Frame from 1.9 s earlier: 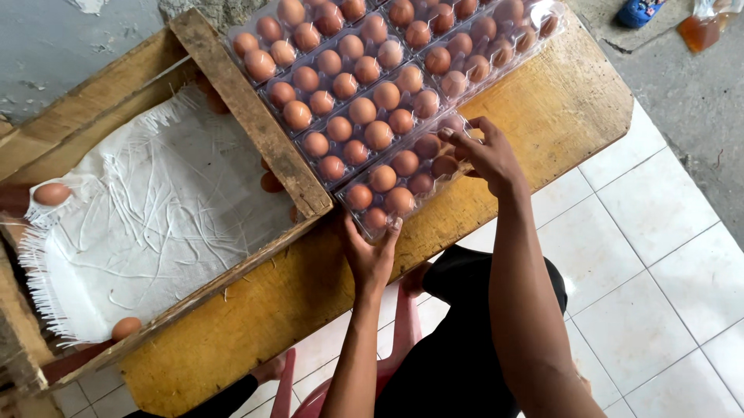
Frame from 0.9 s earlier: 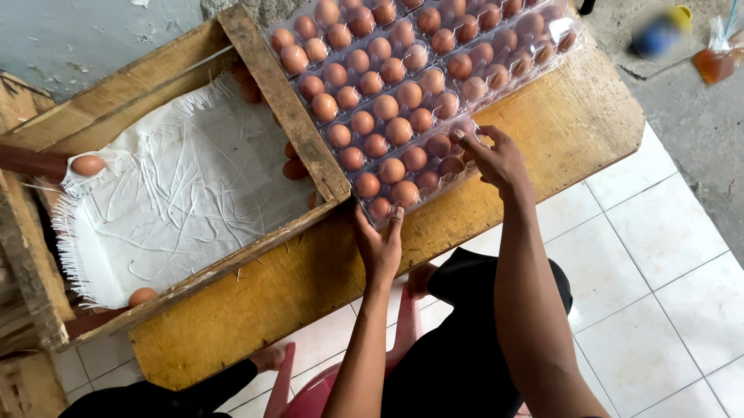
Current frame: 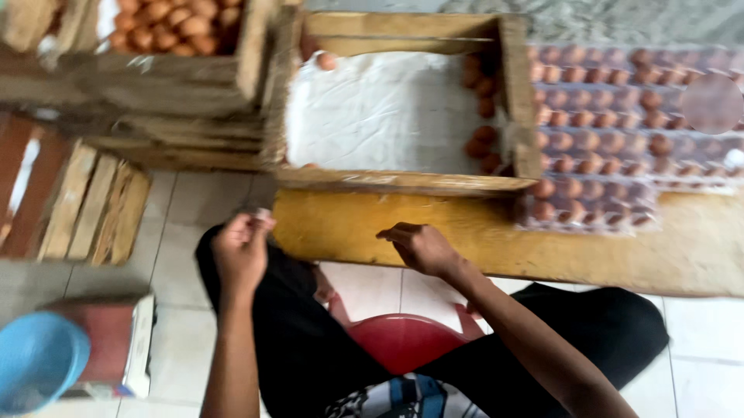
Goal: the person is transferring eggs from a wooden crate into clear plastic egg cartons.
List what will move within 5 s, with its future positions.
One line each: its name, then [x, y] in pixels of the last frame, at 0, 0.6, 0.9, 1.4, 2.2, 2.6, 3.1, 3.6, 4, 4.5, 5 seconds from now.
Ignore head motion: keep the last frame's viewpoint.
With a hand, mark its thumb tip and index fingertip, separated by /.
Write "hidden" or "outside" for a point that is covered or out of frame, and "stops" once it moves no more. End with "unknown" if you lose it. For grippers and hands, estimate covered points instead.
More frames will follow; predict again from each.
open clear plastic egg carton: hidden [243, 244] [243, 244] [243, 244] [240, 243] [217, 235] [167, 217] [327, 225] [378, 226] [380, 227] [384, 219]
left hand: [269, 219]/[270, 221] [215, 311]/[212, 308] [222, 290]/[218, 291] [227, 281]/[222, 279] [211, 272]/[208, 271] [177, 267]/[176, 260] [103, 257]/[88, 243] [257, 237]/[253, 217] [328, 235]/[324, 200] [330, 231]/[315, 201] [335, 170]/[332, 168]
right hand: [394, 239]/[379, 236] [225, 235]/[227, 233] [257, 225]/[266, 214] [277, 234]/[286, 227] [265, 222]/[263, 213] [225, 202]/[233, 197] [193, 175]/[187, 162] [371, 210]/[374, 191] [413, 232]/[433, 206] [423, 233]/[443, 209] [445, 177]/[457, 170]

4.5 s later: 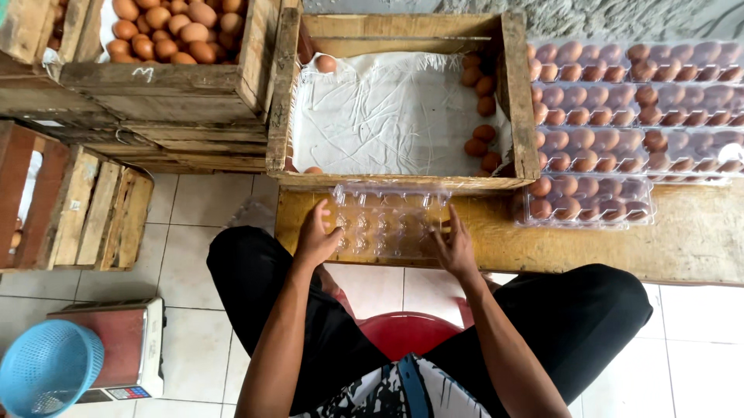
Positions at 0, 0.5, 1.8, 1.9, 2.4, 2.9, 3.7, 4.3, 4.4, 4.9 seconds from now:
pale brown egg: [325, 64] [325, 64] [334, 64] [334, 63] [354, 80] [370, 164] hidden hidden hidden hidden
brown egg: [475, 147] [475, 147] hidden hidden [454, 129] [442, 167] [429, 229] [422, 230] [421, 230] [428, 226]
left hand: [340, 229]/[324, 200] [344, 170]/[342, 168] [337, 75]/[340, 61] [340, 78]/[340, 58] [365, 85]/[360, 70] [378, 163]/[378, 146] [407, 239]/[413, 223] [403, 239]/[409, 227] [402, 238]/[409, 226] [415, 231]/[418, 223]
right hand: [431, 228]/[449, 204] [453, 174]/[464, 167] [467, 144]/[471, 144] [461, 154]/[463, 148] [463, 107]/[450, 111] [446, 154]/[441, 146] [426, 238]/[421, 219] [426, 243]/[419, 224] [425, 244]/[419, 223] [439, 226]/[436, 210]

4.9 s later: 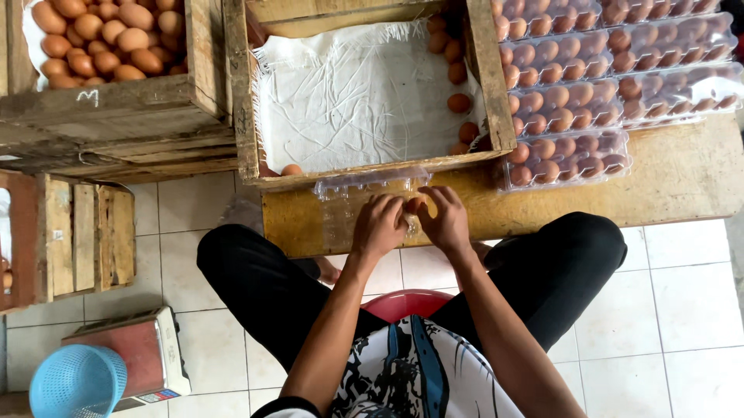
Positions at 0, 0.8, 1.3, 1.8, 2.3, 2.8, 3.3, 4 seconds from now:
brown egg: [292, 171] hidden hidden hidden [324, 125] [341, 163] [340, 210] hidden
brown egg: [468, 132] hidden hidden hidden [431, 99] [398, 149] [386, 194] [369, 214]
left hand: [400, 216]/[402, 208] [305, 163]/[304, 146] [302, 178]/[297, 166] [308, 164]/[300, 158] [325, 108]/[327, 110] [340, 143]/[349, 144] [350, 213]/[346, 191] [352, 226]/[353, 206]
right hand: [423, 205]/[418, 191] [448, 140]/[443, 125] [459, 142]/[460, 135] [462, 143]/[459, 133] [420, 111]/[418, 91] [387, 157]/[386, 141] [387, 189]/[387, 187] [371, 220]/[364, 207]

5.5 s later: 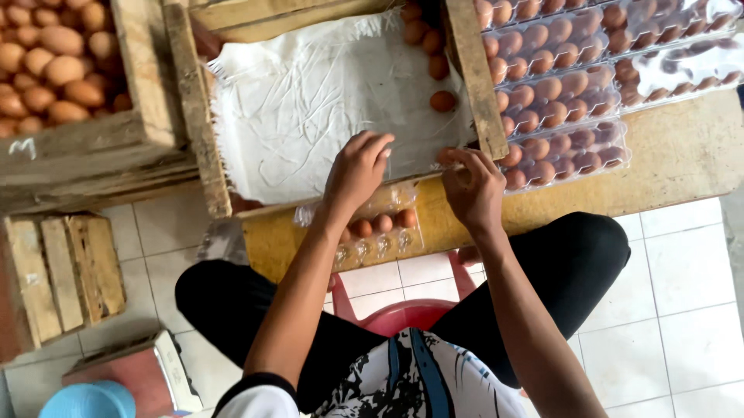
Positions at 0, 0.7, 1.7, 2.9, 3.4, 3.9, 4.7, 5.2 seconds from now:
brown egg: [443, 101] hidden [395, 122] [356, 161] [301, 247] [318, 242] [320, 238] [317, 244]
light brown egg: hidden hidden hidden [417, 153] [347, 235] [326, 273] [316, 275] [315, 275]
left hand: [387, 151]/[394, 137] [451, 110]/[450, 97] [394, 129]/[398, 119] [364, 174]/[366, 147] [308, 262]/[301, 234] [319, 259]/[319, 236] [303, 246]/[315, 234] [301, 249]/[306, 239]
right hand: [452, 169]/[447, 154] [448, 142]/[448, 126] [435, 159]/[431, 147] [407, 151]/[402, 138] [351, 229]/[343, 209] [330, 274]/[325, 253] [330, 271]/[325, 270] [324, 279]/[320, 265]

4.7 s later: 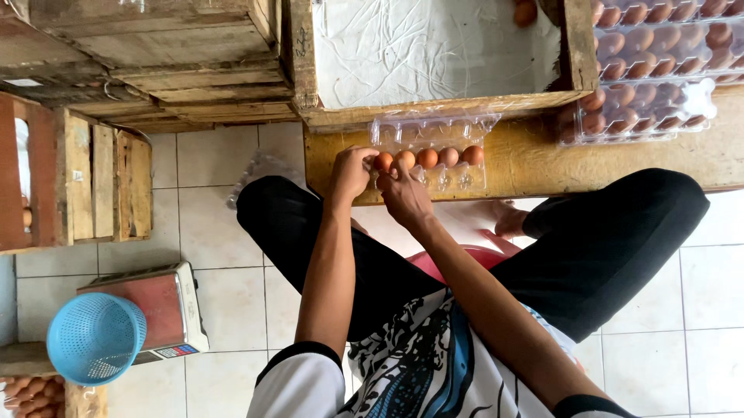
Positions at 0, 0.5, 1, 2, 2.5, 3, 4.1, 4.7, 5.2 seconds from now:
brown egg: outside outside outside hidden hidden outside [400, 141] [406, 178] hidden
brown egg: [525, 13] [525, 13] [525, 13] hidden hidden [500, 26] [457, 131] [430, 178] [425, 178]
left hand: [366, 167]/[381, 155] [369, 163]/[376, 154] [403, 134]/[402, 131] outside outside outside [405, 138]/[402, 115] [412, 191]/[413, 167] [402, 181]/[405, 174]
right hand: [393, 190]/[389, 188] [385, 198]/[385, 182] [469, 112]/[481, 90] [506, 19]/outside [504, 22]/[506, 15] [508, 20]/[504, 5] [460, 131]/[463, 109] [424, 191]/[429, 167] [422, 190]/[426, 169]

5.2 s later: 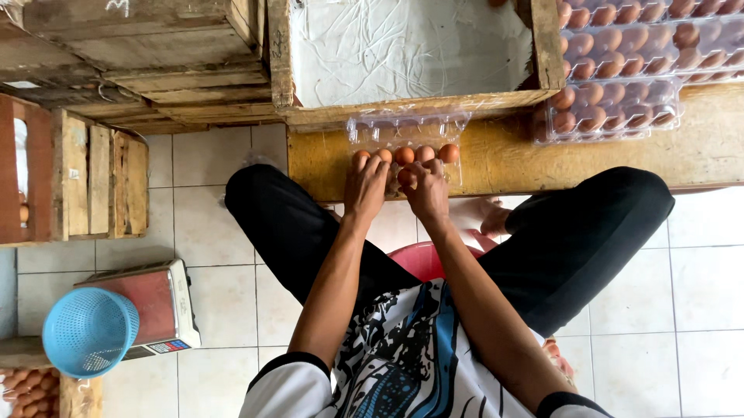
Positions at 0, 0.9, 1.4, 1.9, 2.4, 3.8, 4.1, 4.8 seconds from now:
brown egg: outside outside outside outside hidden [430, 155] [430, 173] [427, 177]
brown egg: outside outside outside hidden hidden [472, 133] [453, 168] [447, 174]
left hand: [383, 178]/[386, 172] [410, 169]/[403, 152] [443, 37]/[447, 29] outside outside [434, 170]/[440, 142] [430, 185]/[435, 165] [426, 175]/[429, 167]
right hand: [404, 188]/[408, 167] [435, 141]/[442, 127] [481, 35]/[495, 11] outside outside [464, 144]/[479, 115] [450, 181]/[454, 155] [451, 182]/[450, 162]

